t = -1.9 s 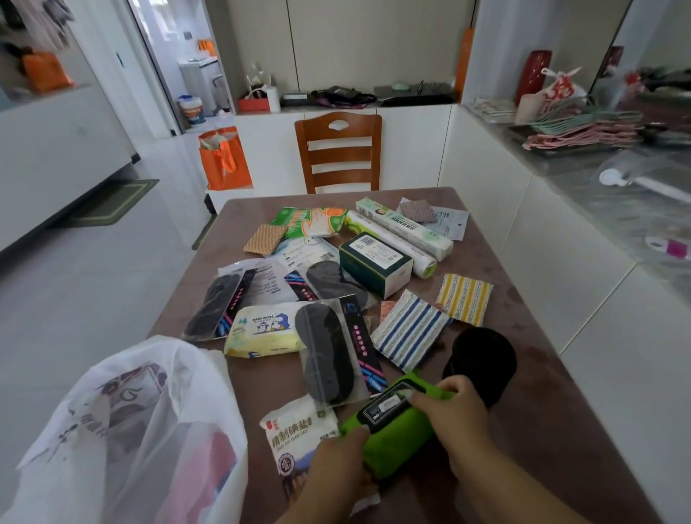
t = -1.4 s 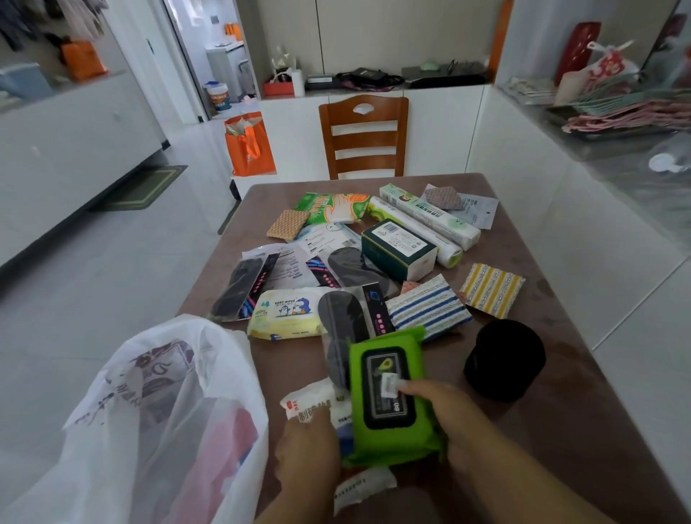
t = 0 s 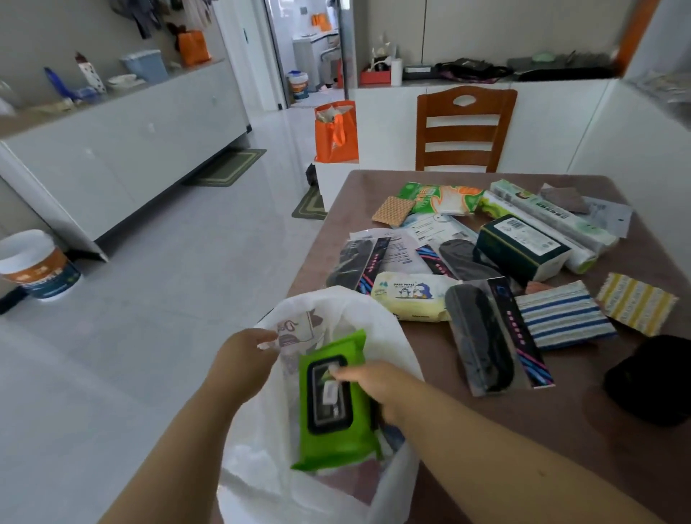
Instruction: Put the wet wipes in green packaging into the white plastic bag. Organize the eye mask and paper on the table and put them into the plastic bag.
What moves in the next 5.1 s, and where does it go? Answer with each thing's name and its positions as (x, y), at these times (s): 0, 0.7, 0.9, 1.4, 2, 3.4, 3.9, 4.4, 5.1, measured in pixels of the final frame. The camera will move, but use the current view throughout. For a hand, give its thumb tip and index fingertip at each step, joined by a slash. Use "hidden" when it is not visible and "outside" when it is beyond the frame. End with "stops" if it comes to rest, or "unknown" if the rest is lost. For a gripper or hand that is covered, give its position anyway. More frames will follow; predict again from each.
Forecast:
green wet wipes pack: (334, 403) (349, 369) stops
white plastic bag: (318, 416) (373, 340) stops
packaged black eye mask: (494, 335) (493, 334) (492, 336) (433, 262) (419, 261) (428, 303) (445, 249) (471, 282) hidden
packaged dark grey eye mask: (456, 259) (456, 259) (456, 259) (464, 271) (470, 207) (445, 281) (462, 210) (472, 228) (408, 242)
packaged black eye mask: (358, 265) (358, 265) (358, 265) (358, 265) (358, 265) (362, 266) (406, 214) (431, 251) hidden
left hand: (276, 349)/(286, 341) (477, 311)/(466, 319) (483, 325)/(470, 326) (420, 248)/(414, 257) (400, 244)/(400, 255) (367, 278)/(337, 273) (405, 203)/(401, 215) (427, 241)/(436, 248) (412, 226)/(414, 228)
right hand: (322, 375)/(326, 383) (505, 316)/(536, 324) (498, 318)/(501, 327) (490, 268)/(502, 270) (510, 203)/(510, 218) (463, 274)/(459, 272) (486, 216)/(469, 211) (502, 230)/(485, 224) (492, 247)/(494, 258)

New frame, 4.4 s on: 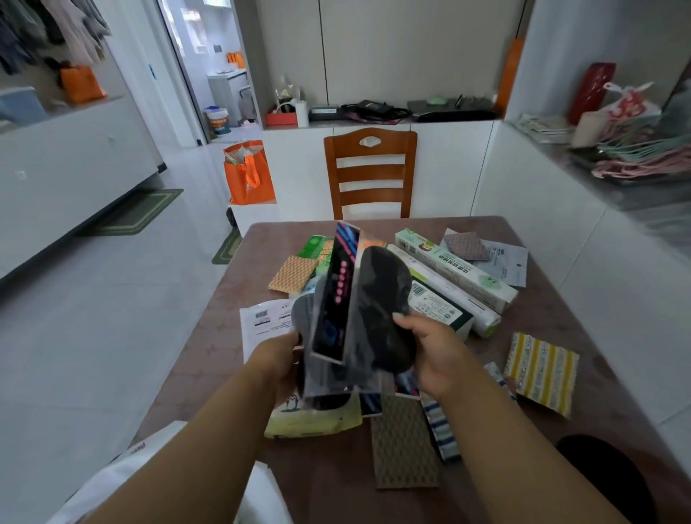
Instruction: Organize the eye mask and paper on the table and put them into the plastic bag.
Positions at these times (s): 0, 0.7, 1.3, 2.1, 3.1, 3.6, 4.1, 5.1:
packaged dark grey eye mask: (367, 306) (298, 327) (274, 337) (256, 363) hidden hidden hidden hidden
light blue flat packet: (337, 338) (337, 338) (332, 293) (281, 338) (220, 340) (316, 331) (325, 300) (335, 330)
white printed paper packet: (268, 324) (268, 324) (268, 324) (268, 324) (298, 298) (319, 293) (315, 290) (299, 297)
green disposable gloves pack: (317, 252) (317, 252) (317, 252) (317, 252) (317, 252) (317, 252) (336, 228) (331, 266)
left hand: (309, 336)/(321, 344) (288, 321)/(289, 324) (261, 327)/(264, 333) (236, 320)/(265, 342) (193, 340)/(195, 337) (256, 286)/(286, 292) (310, 303)/(317, 304) (311, 306)/(325, 316)
right hand: (389, 321)/(372, 312) (385, 335)/(390, 347) (348, 324)/(348, 327) (302, 370)/(304, 362) (319, 291)/(323, 284) (347, 290)/(342, 289) (371, 249)/(377, 260) (360, 323)/(356, 329)

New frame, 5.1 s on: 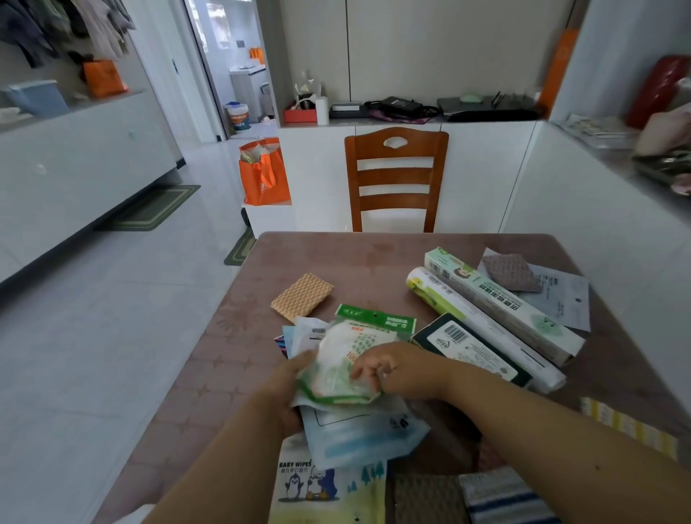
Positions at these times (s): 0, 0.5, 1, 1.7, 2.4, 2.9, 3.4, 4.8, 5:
light blue flat packet: (356, 427) (368, 369) (430, 380) (448, 384) (449, 375) (447, 400) (443, 422) outside outside
white printed paper packet: (309, 335) (302, 293) (376, 290) (392, 289) (389, 295) (373, 311) (360, 314) hidden hidden
green disposable gloves pack: (356, 354) (351, 298) (419, 299) (436, 304) (434, 304) (417, 355) (417, 285) outside outside
white packet with grey-green flower-shaped pad: (551, 294) (551, 294) (551, 294) (543, 289) (535, 269) (451, 302) (425, 349) outside outside
left hand: (323, 351)/(340, 364) (346, 327)/(343, 327) (407, 328)/(409, 321) (418, 327)/(422, 321) (434, 332)/(420, 324) (391, 343)/(409, 341) (396, 352)/(405, 355) outside outside
right hand: (385, 377)/(379, 389) (494, 266)/(492, 269) (531, 301)/(534, 312) (534, 301)/(572, 308) (547, 266)/(557, 258) (456, 331)/(463, 329) (460, 300)/(461, 303) outside outside

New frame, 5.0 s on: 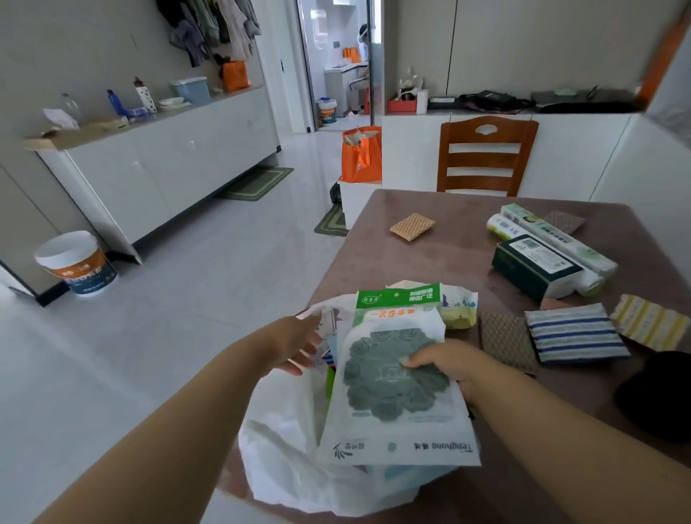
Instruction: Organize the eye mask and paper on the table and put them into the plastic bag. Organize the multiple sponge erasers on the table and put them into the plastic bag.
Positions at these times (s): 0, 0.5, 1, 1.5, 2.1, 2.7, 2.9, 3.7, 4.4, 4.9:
white plastic bag: (297, 443) (287, 436) (323, 422) (337, 397) (428, 276) stops
light blue flat packet: (399, 475) (380, 473) (343, 389) (369, 354) (369, 354) (369, 354) (369, 354) hidden hidden hidden
green disposable gloves pack: (397, 303) (362, 309) (379, 312) (393, 315) stops
white packet with grey-green flower-shaped pad: (396, 384) (360, 383) (334, 350) (355, 333) (379, 312) hidden hidden hidden hidden hidden
brown woven sponge: (507, 340) (507, 340) (507, 340) (507, 340) (507, 340) (498, 355) (494, 369) (516, 279) hidden hidden
blue striped sponge: (575, 333) (575, 333) (575, 333) (575, 333) (575, 333) (555, 343) (555, 345) (564, 283) (571, 290) (550, 279)
pink woven sponge: (554, 304) (554, 304) (554, 304) (554, 304) (554, 304) (554, 304) (554, 304) (549, 304) (588, 321) (571, 312)
yellow striped sponge: (650, 322) (650, 322) (650, 322) (650, 322) (650, 322) (650, 322) (650, 322) (650, 322) (634, 325) (618, 309)
left hand: (319, 311)/(323, 346) (291, 324)/(292, 358) (300, 299)/(310, 332) (312, 287)/(327, 315) (406, 253)/(389, 279) (533, 312)/(519, 297) (520, 342)/(508, 313) (521, 213)/(549, 255) (585, 266)/(579, 270) (559, 250)/(556, 263)
right hand: (396, 370)/(399, 366) (365, 365)/(374, 367) (345, 330)/(351, 341) (410, 318)/(412, 333) (508, 300)/(512, 323) (571, 335)/(568, 303) (571, 335)/(577, 306) (576, 266)/(559, 278) (588, 310)/(610, 319) (617, 314)/(639, 321)

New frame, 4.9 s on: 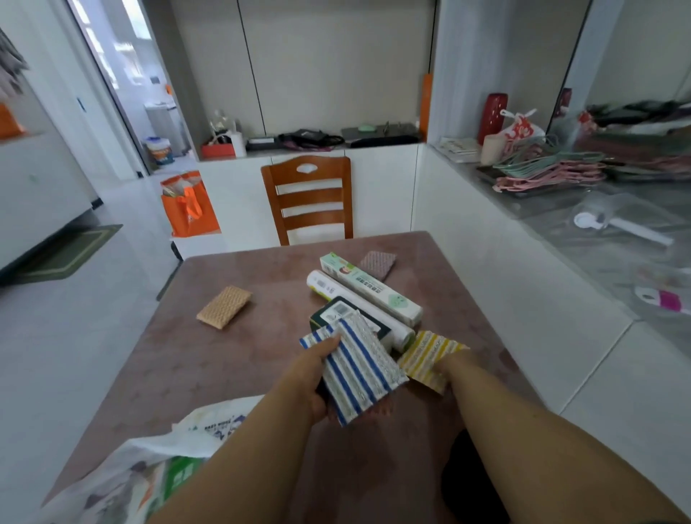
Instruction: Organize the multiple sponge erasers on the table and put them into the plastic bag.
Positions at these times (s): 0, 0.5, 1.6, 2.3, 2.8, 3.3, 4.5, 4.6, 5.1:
white plastic bag: (124, 481) (124, 481) (124, 481) (124, 481) (124, 481) (124, 481) (124, 481) outside outside
blue striped sponge: (354, 365) (314, 364) (321, 309) (309, 308) (289, 310) (274, 305) outside outside hidden
pink woven sponge: (378, 407) (350, 395) (337, 307) (325, 303) (295, 311) (281, 308) outside outside hidden
yellow striped sponge: (432, 359) (360, 331) (320, 277) (302, 277) (276, 294) (260, 293) outside outside hidden
mauve glittery sponge: (376, 265) (376, 265) (377, 264) (327, 244) (287, 273) (281, 272) (162, 474) (133, 515) outside
tan woven sponge: (223, 307) (223, 307) (223, 307) (223, 307) (223, 307) (226, 307) outside outside hidden
left hand: (348, 338)/(351, 351) (300, 319)/(321, 341) (316, 264)/(326, 269) (294, 264)/(303, 273) (255, 259)/(289, 268) (233, 306)/(206, 311) (42, 414)/(85, 465) outside/(18, 506) outside
right hand: (434, 361)/(453, 358) (368, 322)/(357, 323) (376, 272)/(382, 280) (331, 238)/(328, 244) (276, 274)/(278, 281) (271, 272)/(270, 275) (126, 516)/(144, 447) outside/(126, 490) outside

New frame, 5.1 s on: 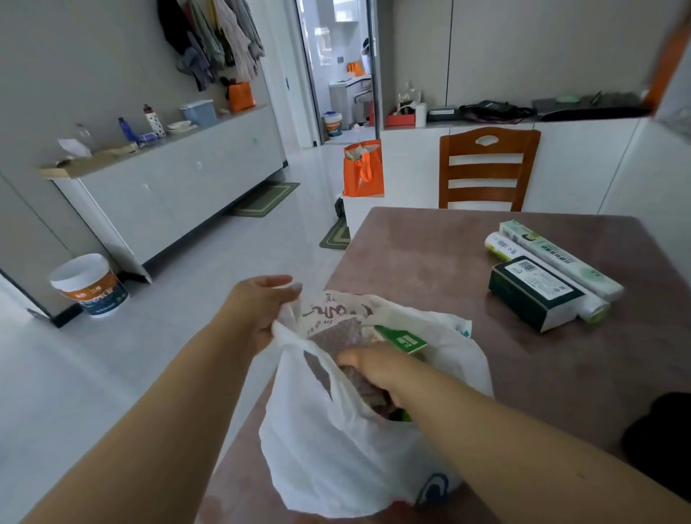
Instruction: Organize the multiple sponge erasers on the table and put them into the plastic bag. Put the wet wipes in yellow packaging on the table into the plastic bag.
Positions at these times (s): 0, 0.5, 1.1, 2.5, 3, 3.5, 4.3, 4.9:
white plastic bag: (362, 411) (349, 413) (363, 410) (363, 410) (363, 410) (343, 436) (354, 421) (359, 400)
mauve glittery sponge: (338, 351) hidden hidden hidden hidden (336, 380) stops
yellow baby wipes pack: (451, 324) (451, 324) (451, 324) (447, 274) (452, 277) (371, 317) (375, 368) (375, 368)
dark green box: (536, 292) (536, 292) (536, 292) (530, 285) (524, 301) stops
left hand: (304, 291)/(298, 284) (307, 283)/(312, 289) (405, 227)/(406, 256) (451, 252)/(455, 258) (441, 246)/(455, 264) (372, 284)/(376, 309) (363, 282)/(349, 271) (320, 266)/(313, 287)
right hand: (316, 359)/(337, 368) (307, 365)/(297, 373) (438, 306)/(452, 302) (518, 293)/(557, 276) (505, 298)/(554, 292) (423, 343)/(427, 354) (449, 302)/(441, 323) (427, 280)/(433, 301)

